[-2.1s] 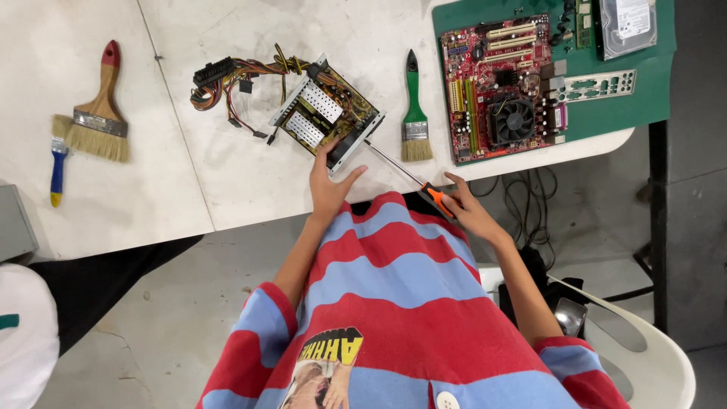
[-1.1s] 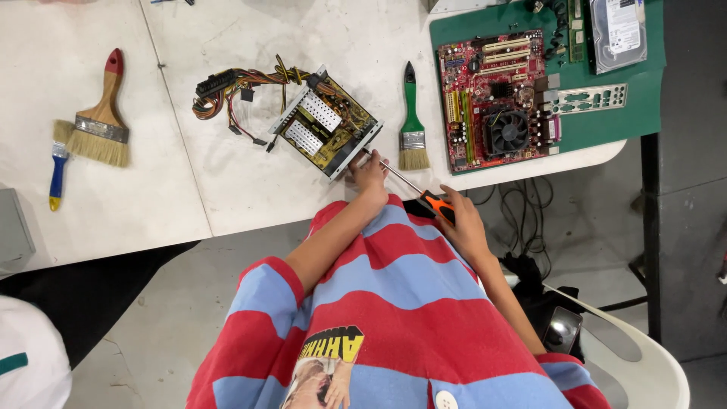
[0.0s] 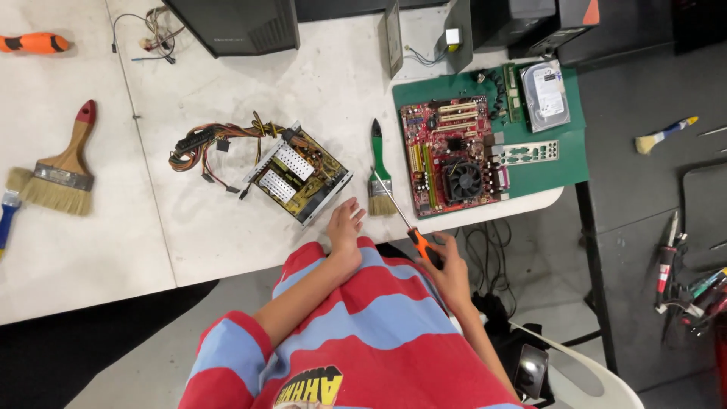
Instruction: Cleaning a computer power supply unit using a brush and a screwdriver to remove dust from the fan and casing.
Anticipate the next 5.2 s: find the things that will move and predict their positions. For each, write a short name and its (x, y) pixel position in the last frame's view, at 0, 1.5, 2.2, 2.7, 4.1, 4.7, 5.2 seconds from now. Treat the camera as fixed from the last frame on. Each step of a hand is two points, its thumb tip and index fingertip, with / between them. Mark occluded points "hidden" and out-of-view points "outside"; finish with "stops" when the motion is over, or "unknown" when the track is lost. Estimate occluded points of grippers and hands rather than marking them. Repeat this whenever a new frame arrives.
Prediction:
open power supply unit with cables: (299, 175) (296, 173) (298, 176) (297, 178) (291, 152) stops
orange and black screwdriver: (411, 229) (349, 190) (349, 190) (349, 190) (375, 249) stops
left hand: (346, 207)/(354, 201) (329, 182)/(342, 181) (275, 207)/(278, 203) (309, 225)/(290, 206) (267, 182)/(280, 181) (279, 184)/(278, 175) (288, 189)/(276, 174)
right hand: (414, 260)/(433, 233) (450, 95)/(464, 81) (436, 99)/(445, 73) (408, 147)/(407, 129) (377, 269)/(386, 250) (386, 255)/(380, 265) (384, 263)/(390, 244)

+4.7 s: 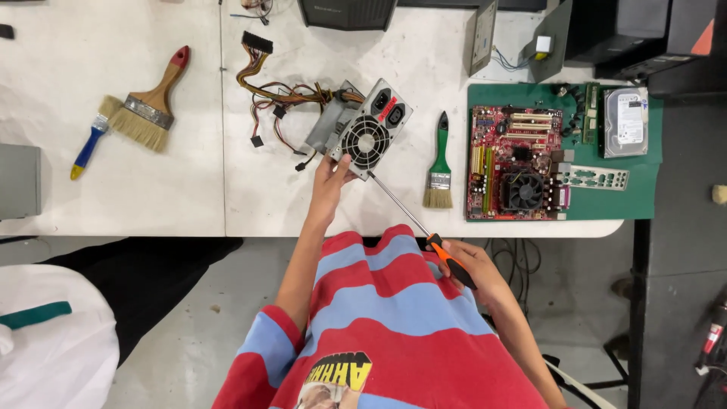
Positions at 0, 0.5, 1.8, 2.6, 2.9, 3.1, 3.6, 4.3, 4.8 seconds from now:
open power supply unit with cables: (359, 128) (361, 127) (372, 139) (369, 136) stops
orange and black screwdriver: (429, 235) (434, 232) (453, 230) (443, 236) (446, 229) (440, 229) (438, 233) (447, 228) (446, 225)
left hand: (349, 156)/(346, 148) (355, 163)/(346, 147) (381, 178)/(365, 162) (369, 176)/(356, 161) (364, 172)/(355, 159) (365, 173)/(357, 160) (366, 169)/(357, 154) (370, 170)/(362, 160) (369, 178)/(360, 166)
right hand: (443, 244)/(433, 253) (440, 251)/(447, 234) (473, 224)/(466, 246) (446, 258)/(453, 233) (461, 245)/(451, 246) (454, 258)/(448, 230) (447, 250)/(442, 223) (461, 225)/(451, 244) (457, 239)/(450, 224)

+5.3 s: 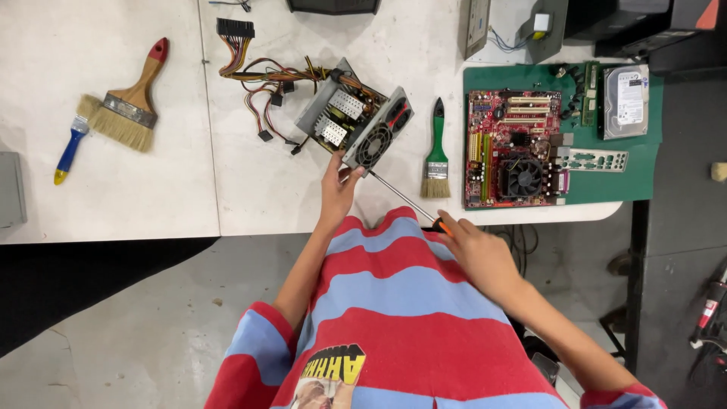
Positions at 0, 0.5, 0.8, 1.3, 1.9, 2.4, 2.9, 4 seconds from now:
orange and black screwdriver: (435, 222) (426, 227) (416, 231) (420, 232) (427, 228) (423, 236) (429, 231) (434, 228)
left hand: (359, 166)/(349, 152) (354, 158)/(342, 142) (350, 157)/(343, 145) (347, 155)/(344, 148) (351, 157)/(346, 151) (353, 162)/(347, 155) (355, 168)/(348, 157) (361, 171)/(353, 161)
right hand: (437, 237)/(438, 216) (438, 225)/(423, 245) (422, 253)/(423, 212) (428, 244)/(417, 226) (442, 227)/(423, 246) (424, 251)/(420, 215) (433, 241)/(430, 208) (447, 242)/(435, 206)

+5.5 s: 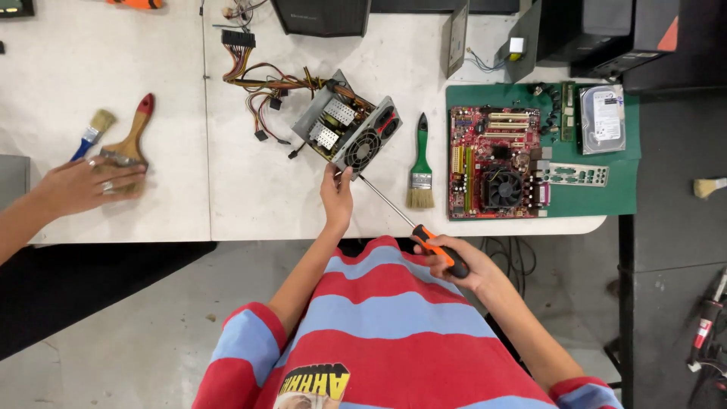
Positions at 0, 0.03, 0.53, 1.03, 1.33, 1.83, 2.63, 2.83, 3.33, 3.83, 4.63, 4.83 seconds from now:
orange and black screwdriver: (415, 229) (414, 230) (409, 235) (416, 229) (416, 221) (415, 213) (414, 223) (423, 215) (422, 215) (416, 221) (406, 227) (406, 227)
left hand: (346, 169)/(342, 165) (346, 169)/(342, 165) (345, 173)/(335, 164) (345, 164)/(331, 156) (342, 163)/(335, 156) (336, 156)/(333, 151) (337, 164)/(332, 159) (340, 163)/(334, 158) (340, 168)/(335, 164) (344, 166)/(337, 161) (350, 177)/(342, 165) (349, 178)/(340, 164)
right hand: (426, 243)/(420, 238) (424, 239)/(416, 239) (410, 244)/(426, 210) (428, 239)/(428, 204) (424, 245)/(433, 207) (446, 230)/(438, 209) (433, 244)/(447, 213) (434, 240)/(456, 214) (441, 247)/(450, 222) (459, 225)/(448, 216) (410, 241)/(413, 227) (409, 242)/(415, 228)

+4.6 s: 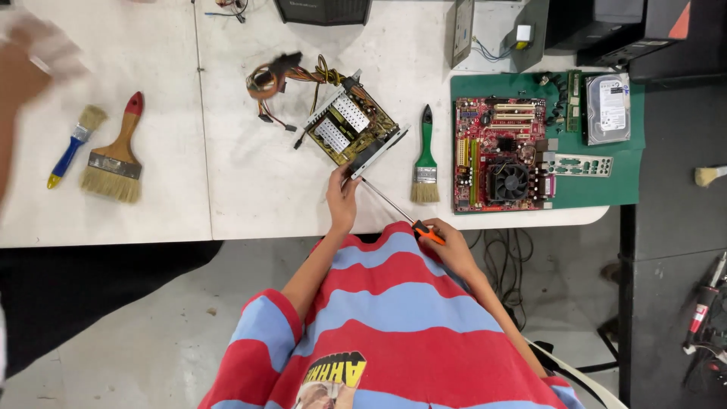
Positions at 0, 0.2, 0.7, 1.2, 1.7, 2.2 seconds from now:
orange and black screwdriver: (415, 224) (413, 224) (426, 226) (449, 233) (509, 244) (519, 226)
left hand: (356, 174)/(348, 162) (356, 176)/(347, 161) (365, 191)/(359, 186) (413, 167)/(414, 167) (495, 83)/(495, 88) (508, 81)/(504, 81)
right hand: (419, 238)/(421, 224) (417, 239)/(423, 225) (431, 240)/(439, 232) (450, 253)/(463, 245) (496, 259)/(508, 266) (507, 238)/(521, 245)

